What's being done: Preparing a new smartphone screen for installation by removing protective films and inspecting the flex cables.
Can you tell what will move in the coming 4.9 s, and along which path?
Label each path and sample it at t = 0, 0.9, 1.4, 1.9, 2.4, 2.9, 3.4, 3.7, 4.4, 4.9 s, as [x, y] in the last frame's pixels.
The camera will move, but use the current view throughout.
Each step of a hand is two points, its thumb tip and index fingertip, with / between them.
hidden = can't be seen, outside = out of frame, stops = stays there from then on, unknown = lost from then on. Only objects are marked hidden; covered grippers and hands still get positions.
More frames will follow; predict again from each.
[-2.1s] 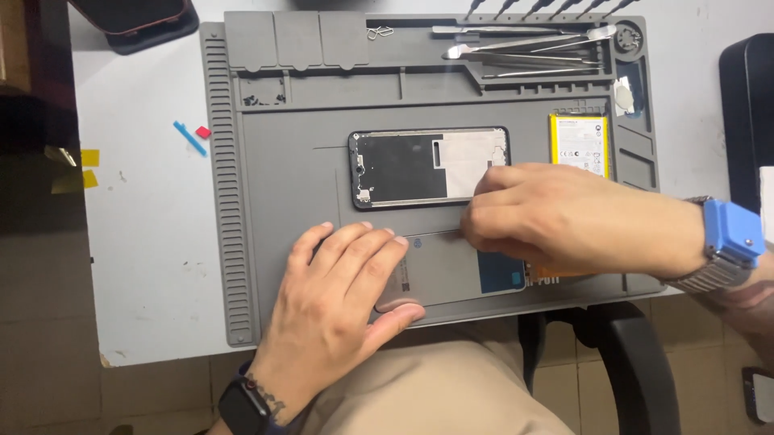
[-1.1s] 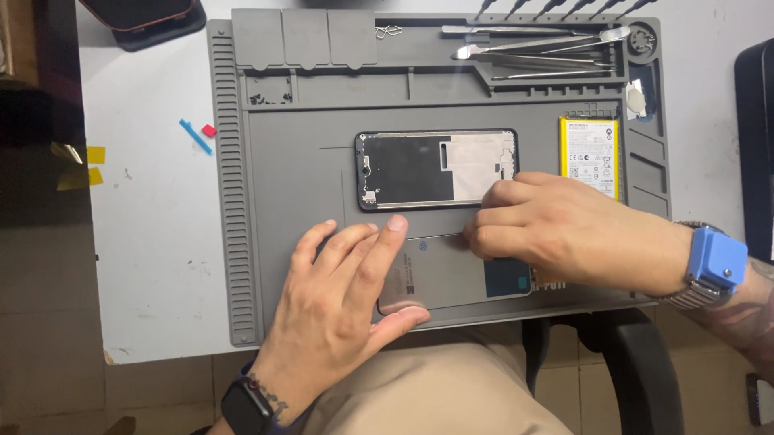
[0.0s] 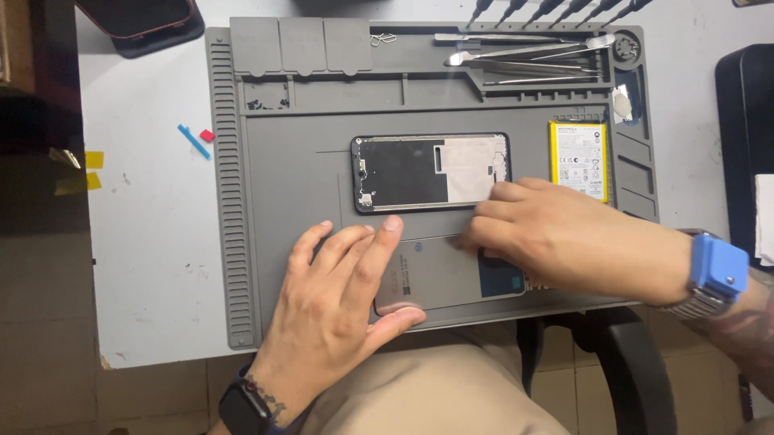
blue protective film: [501, 277] [501, 276] [494, 265] [521, 407] [214, 161] [177, 140] stops
left hand: [425, 310]/[394, 226] [437, 310]/[445, 270] [454, 303]/[453, 261] [517, 380]/[490, 299] [200, 166]/[199, 143] [198, 141]/[181, 127] [567, 296]/[536, 283] [541, 271]/[514, 289] [464, 271]/[441, 306] [465, 270]/[446, 298]
right hand: [493, 249]/[473, 249] [485, 242]/[491, 249] [535, 274]/[524, 272] [589, 396]/[558, 373] [545, 311]/[545, 263] [604, 293]/[625, 229] [603, 313]/[625, 281] [615, 313]/[610, 242] [565, 286]/[569, 247] [545, 288]/[554, 247]

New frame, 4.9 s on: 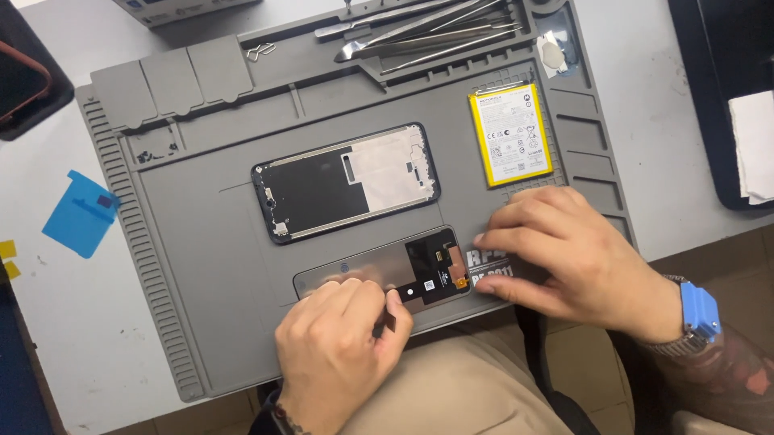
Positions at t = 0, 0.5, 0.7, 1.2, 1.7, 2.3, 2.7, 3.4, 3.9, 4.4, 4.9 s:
replacement smartphone screen with flex cable: [381, 272] [381, 272] [381, 272] [381, 272] [381, 272] [381, 272] [381, 272] [372, 294] [395, 289] [367, 334] [358, 402]
left hand: [386, 288]/[369, 322] [385, 288]/[369, 320] [384, 289]/[367, 323] [383, 290]/[366, 325] [382, 290]/[366, 323] [380, 290]/[365, 319] [391, 294]/[365, 323] [285, 332]/[252, 363] [369, 293]/[351, 266] [326, 348]/[328, 330] [343, 416]/[336, 401]
right hand: [481, 289]/[482, 243] [455, 326]/[455, 248] [455, 340]/[454, 255] [457, 349]/[454, 275] [456, 333]/[435, 250] [463, 325]/[453, 252] [454, 309]/[443, 234] [448, 305]/[405, 237] [450, 303]/[401, 249] [425, 310]/[412, 286] [445, 342]/[410, 330]

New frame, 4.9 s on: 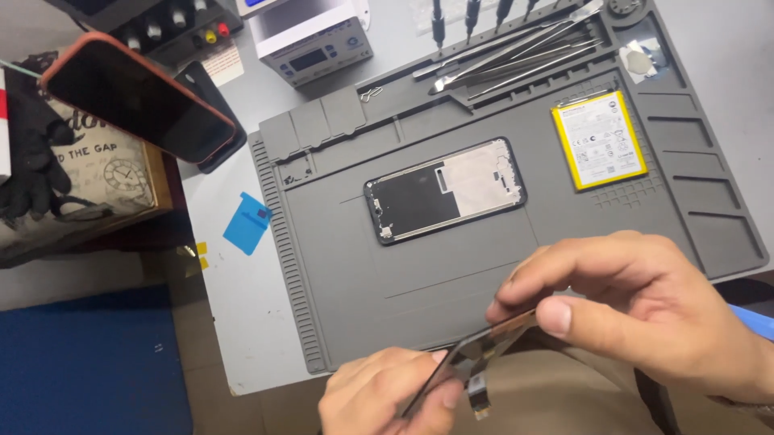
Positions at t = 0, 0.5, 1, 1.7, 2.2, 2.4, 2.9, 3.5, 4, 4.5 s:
replacement smartphone screen with flex cable: [466, 359] [474, 373] [483, 370] [487, 376] [474, 393] [462, 380] [459, 373] [458, 365] stops
left hand: [452, 371]/[446, 360] [430, 383]/[448, 366] [431, 378]/[449, 364] [429, 374]/[458, 367] [453, 395]/[447, 392] [445, 386]/[440, 392] [450, 382]/[443, 378] [451, 368]/[447, 356] [454, 371]/[449, 357] [453, 374]/[449, 367]
right hand: [540, 312]/[508, 302] [532, 335]/[510, 340] [527, 343]/[517, 355] [530, 367]/[533, 369] [538, 281]/[495, 350] [526, 313]/[496, 300] [513, 340]/[505, 296] [507, 324]/[503, 319] [505, 332]/[517, 328] [512, 333]/[500, 323]

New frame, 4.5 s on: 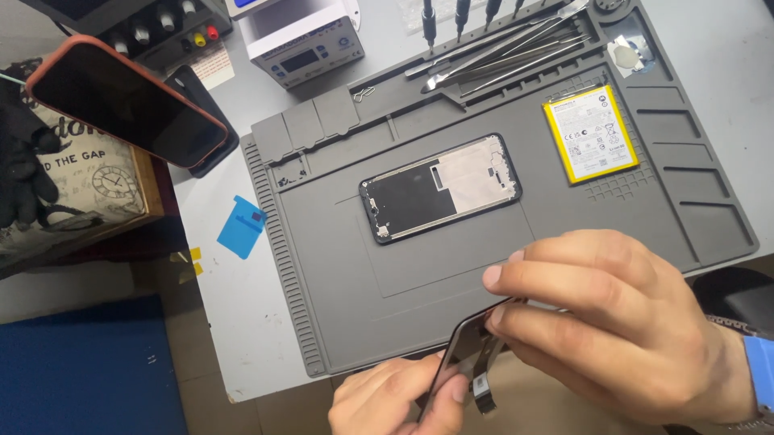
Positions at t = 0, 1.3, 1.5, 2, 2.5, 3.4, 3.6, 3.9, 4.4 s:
replacement smartphone screen with flex cable: [466, 360] [469, 375] [468, 375] [462, 372] [435, 362] [262, 391] [257, 386] [250, 383] [237, 389]
tiny clear adhesive backing strip: hidden [528, 328] [535, 328] [546, 325] hidden hidden hidden hidden [183, 249]
left hand: [455, 368]/[450, 362] [446, 369]/[441, 374] [444, 369]/[442, 381] [442, 369]/[441, 376] [411, 363]/[409, 362] [245, 399]/[242, 417] [242, 396]/[238, 413] [237, 396]/[236, 416] [223, 406]/outside
right hand: [513, 323]/[501, 314] [561, 311]/[545, 321] [567, 310]/[554, 320] [574, 307]/[566, 315] [590, 305]/[583, 309] [260, 235]/[265, 228] [238, 231]/[238, 214] [230, 232]/[208, 213] [218, 243]/[228, 263]

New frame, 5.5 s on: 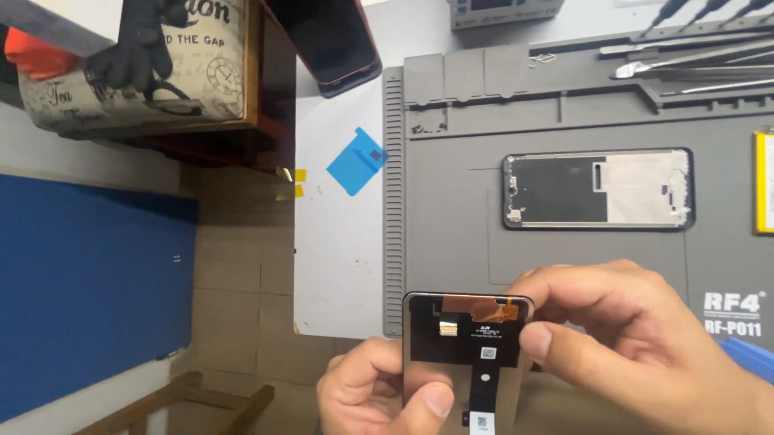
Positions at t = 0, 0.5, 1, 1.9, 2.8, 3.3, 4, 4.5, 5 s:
replacement smartphone screen with flex cable: [464, 381] [548, 400] [576, 409] [582, 394] [579, 378] [562, 260] [568, 279] [733, 223] [742, 223]
left hand: [448, 385]/[436, 391] [520, 405]/[509, 409] [541, 408]/[528, 407] [555, 388]/[548, 383] [560, 369]/[561, 358] [493, 198]/[545, 206] [528, 218]/[555, 200] [502, 264]/[529, 165] [551, 238]/[557, 191]
right hand: [521, 328]/[492, 336] [581, 332]/[569, 340] [621, 298]/[617, 361] [630, 295]/[645, 347] [626, 310]/[612, 315] [694, 218]/[668, 258] [576, 318]/[602, 236] [736, 290]/[659, 185] outside/[672, 212]

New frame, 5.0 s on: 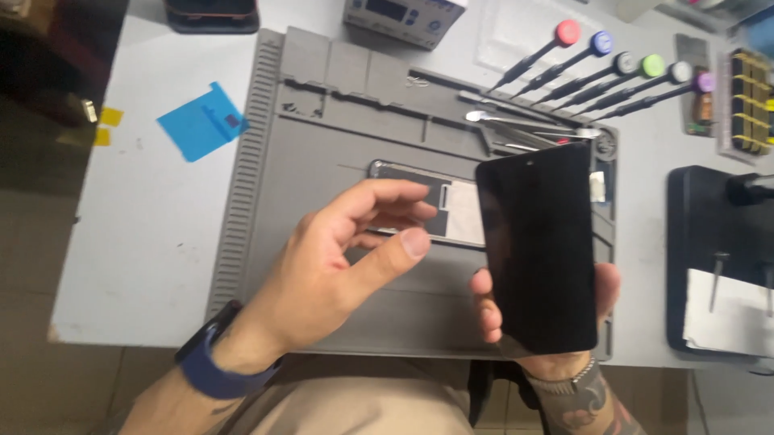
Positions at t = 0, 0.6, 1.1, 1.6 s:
replacement smartphone screen with flex cable: [539, 251] [531, 266] [529, 276] outside
left hand: [420, 239]/[427, 198] [305, 161]/[304, 134] [212, 150]/[222, 114] [204, 135]/[223, 89]
right hand: [608, 272]/[498, 237] [593, 302]/[488, 236] [573, 325]/[492, 244] [753, 291]/[763, 285]

